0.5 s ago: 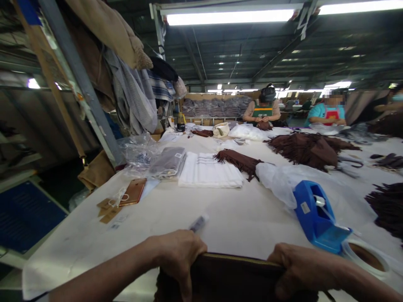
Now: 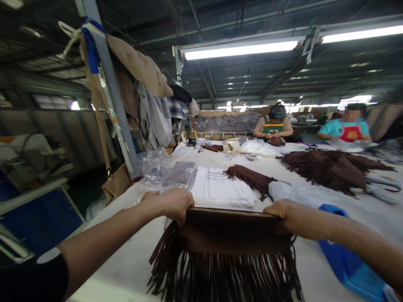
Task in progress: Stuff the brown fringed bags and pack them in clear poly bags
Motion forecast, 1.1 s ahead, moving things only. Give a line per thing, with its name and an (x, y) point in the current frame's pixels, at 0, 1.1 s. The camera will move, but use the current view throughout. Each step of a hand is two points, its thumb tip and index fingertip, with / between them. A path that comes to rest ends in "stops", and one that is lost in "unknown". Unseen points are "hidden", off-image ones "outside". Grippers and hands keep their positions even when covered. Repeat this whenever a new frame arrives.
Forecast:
brown fringed bag: (227, 243) (220, 219)
right hand: (282, 231)/(273, 234) (265, 228)/(248, 222)

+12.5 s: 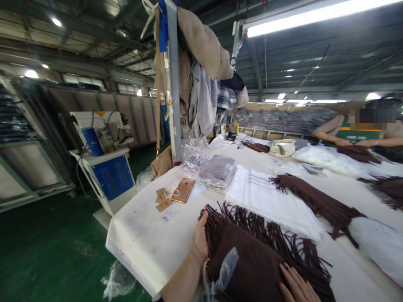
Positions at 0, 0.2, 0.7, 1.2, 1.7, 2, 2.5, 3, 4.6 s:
brown fringed bag: (255, 262) (257, 269) (271, 280) (263, 271) (268, 261) (269, 259) (271, 253) (267, 238) outside
left hand: (210, 210)/(228, 216) (229, 217)/(237, 220) (286, 290)/(262, 242) outside/(302, 272) (224, 222)/(217, 223) (239, 218)/(230, 223) (246, 210)/(250, 222) (258, 211)/(265, 225) (199, 287)/(195, 270)

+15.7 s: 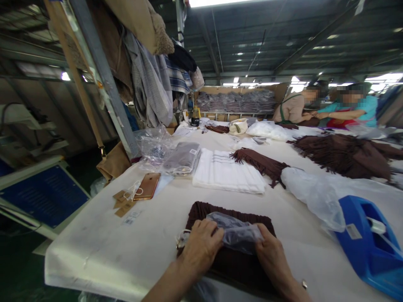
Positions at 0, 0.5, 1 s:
clear poly bag: (236, 232) (226, 233) (224, 235)
brown cardboard hang tag: (203, 225) (201, 224) (181, 205)
left hand: (219, 240)/(222, 233) (194, 220)/(198, 221) (178, 210)/(179, 216)
right hand: (257, 231)/(252, 234) (230, 252)/(226, 234) (231, 256)/(227, 235)

